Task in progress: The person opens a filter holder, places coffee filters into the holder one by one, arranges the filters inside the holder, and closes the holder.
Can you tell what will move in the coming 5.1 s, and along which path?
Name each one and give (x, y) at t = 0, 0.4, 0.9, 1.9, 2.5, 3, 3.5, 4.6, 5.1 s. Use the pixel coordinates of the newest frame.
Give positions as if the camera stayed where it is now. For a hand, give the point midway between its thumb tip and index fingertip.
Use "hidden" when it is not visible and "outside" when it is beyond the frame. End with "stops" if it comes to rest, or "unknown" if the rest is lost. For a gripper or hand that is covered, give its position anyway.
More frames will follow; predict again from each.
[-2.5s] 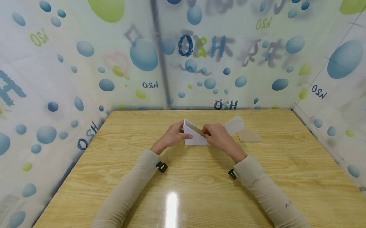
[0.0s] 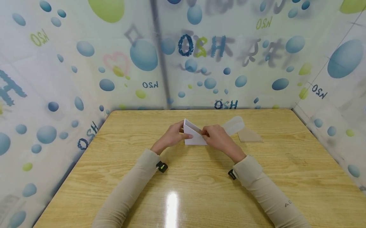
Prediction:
right hand: (199, 136) (199, 136) (199, 133) (214, 120) (236, 109) (246, 110) (252, 119) (254, 131) (254, 135)

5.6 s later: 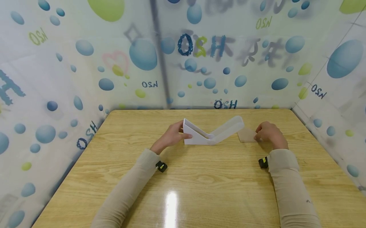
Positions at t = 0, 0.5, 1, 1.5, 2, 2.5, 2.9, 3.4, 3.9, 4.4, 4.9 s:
brown paper coffee filter: (248, 135) (248, 135) (248, 134) (249, 134) (250, 132) (251, 129) (251, 127) (252, 124) (252, 118) (252, 113) (251, 108)
right hand: (254, 135) (254, 135) (254, 135) (255, 135) (256, 132) (257, 128) (257, 126) (259, 123) (259, 119) (260, 115) (260, 111)

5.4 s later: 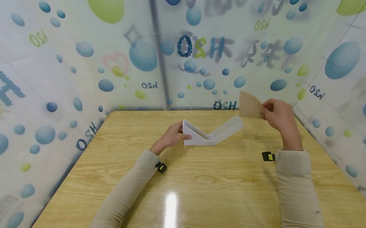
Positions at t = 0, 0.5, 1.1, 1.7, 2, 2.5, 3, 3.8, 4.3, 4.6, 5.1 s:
brown paper coffee filter: (250, 106) (248, 104) (243, 104) (238, 105) (234, 107) (229, 109) (225, 112) (217, 115) (211, 119) (209, 121) (206, 122)
right hand: (258, 109) (257, 107) (252, 108) (247, 108) (243, 109) (238, 111) (235, 112) (227, 114) (219, 118) (217, 120) (214, 121)

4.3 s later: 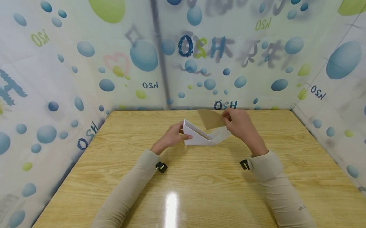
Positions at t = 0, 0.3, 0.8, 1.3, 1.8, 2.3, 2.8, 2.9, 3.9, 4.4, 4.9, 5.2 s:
brown paper coffee filter: (212, 118) (209, 120) (206, 122) (203, 125) (200, 127) (198, 128) stops
right hand: (220, 118) (218, 120) (214, 121) (211, 124) (207, 127) (205, 129) (203, 132) (203, 132) (201, 133) stops

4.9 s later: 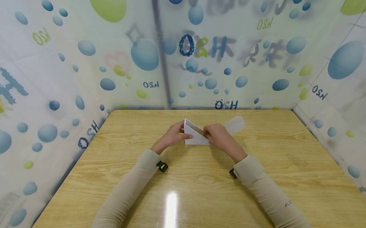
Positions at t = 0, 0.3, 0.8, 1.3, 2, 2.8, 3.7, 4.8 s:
right hand: (202, 135) (202, 135) (201, 134) (202, 131) (214, 120) (233, 112) (233, 124) (231, 126)

